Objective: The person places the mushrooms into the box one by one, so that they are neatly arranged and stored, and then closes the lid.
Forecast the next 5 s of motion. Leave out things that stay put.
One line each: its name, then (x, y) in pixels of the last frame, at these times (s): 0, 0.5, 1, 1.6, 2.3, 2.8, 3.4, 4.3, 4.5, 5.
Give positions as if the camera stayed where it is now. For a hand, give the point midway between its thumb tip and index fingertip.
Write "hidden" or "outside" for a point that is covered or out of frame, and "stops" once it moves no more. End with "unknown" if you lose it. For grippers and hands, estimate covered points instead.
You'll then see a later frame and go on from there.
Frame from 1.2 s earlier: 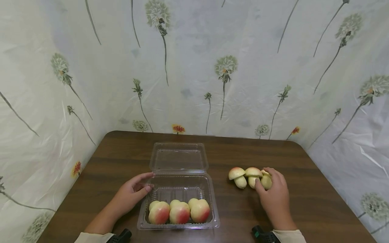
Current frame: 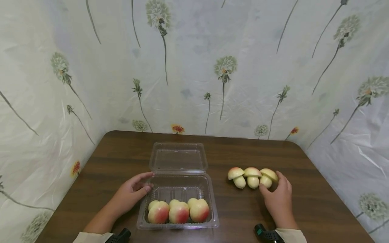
yellow toy mushroom with red-tinged cap: (267, 178) (268, 177) (267, 177) (268, 177) (268, 178) (269, 176) (269, 173) (257, 172) (255, 172) (245, 175)
right hand: (275, 175) (275, 175) (275, 176) (276, 175) (276, 175) (278, 174) (277, 171) (264, 170) (263, 170) (253, 174)

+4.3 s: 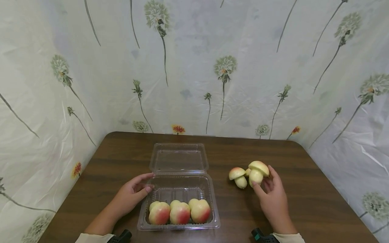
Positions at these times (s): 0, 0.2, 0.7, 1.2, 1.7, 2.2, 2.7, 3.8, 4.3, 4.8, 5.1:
yellow toy mushroom with red-tinged cap: (258, 172) (256, 172) (246, 175) (236, 178) (230, 179) (220, 183) (209, 185) (179, 180) (168, 179) (159, 184) (160, 185)
right hand: (266, 170) (264, 170) (254, 174) (245, 177) (239, 178) (229, 182) (219, 184) (190, 178) (179, 176) (169, 180) (169, 181)

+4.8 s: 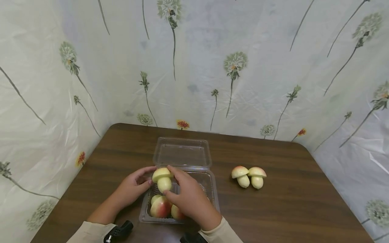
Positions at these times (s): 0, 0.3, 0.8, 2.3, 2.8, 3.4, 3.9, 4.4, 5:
right hand: (173, 175) (173, 176) (174, 178) (176, 179) (179, 176) (187, 179) (200, 177) (218, 175) (232, 175)

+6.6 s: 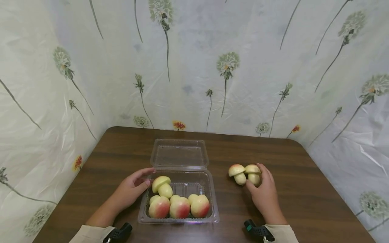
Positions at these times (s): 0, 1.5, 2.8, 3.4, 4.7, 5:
yellow toy mushroom with red-tinged cap: (253, 174) (254, 174) (256, 169) (251, 168) (222, 172) (210, 172)
right hand: (258, 169) (263, 171) (264, 167) (259, 166) (231, 172) (220, 171)

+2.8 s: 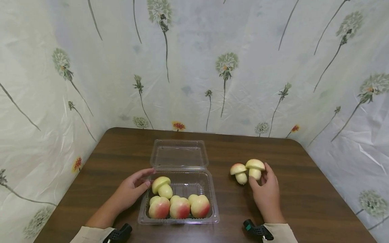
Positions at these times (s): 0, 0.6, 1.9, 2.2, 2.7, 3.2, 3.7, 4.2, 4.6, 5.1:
yellow toy mushroom with red-tinged cap: (255, 169) (250, 168) (221, 172) (210, 172) (194, 173) (187, 178) (185, 179) (181, 180) (180, 182) (179, 183)
right hand: (263, 166) (258, 166) (230, 172) (220, 171) (204, 172) (196, 176) (193, 177) (190, 178) stops

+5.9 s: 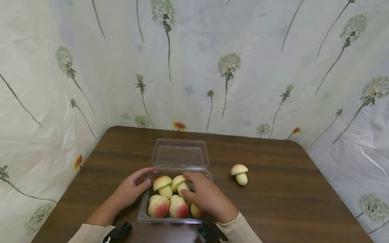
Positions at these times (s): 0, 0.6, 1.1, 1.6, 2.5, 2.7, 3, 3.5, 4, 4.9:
yellow toy mushroom with red-tinged cap: (240, 174) (240, 174) (240, 174) (240, 174) (240, 174) (240, 174) (240, 174) (240, 173) (239, 173) (230, 175)
right hand: (190, 179) (197, 178) (195, 188) (203, 175) (240, 165) (248, 164) (250, 165) (246, 170) (244, 170) (235, 173)

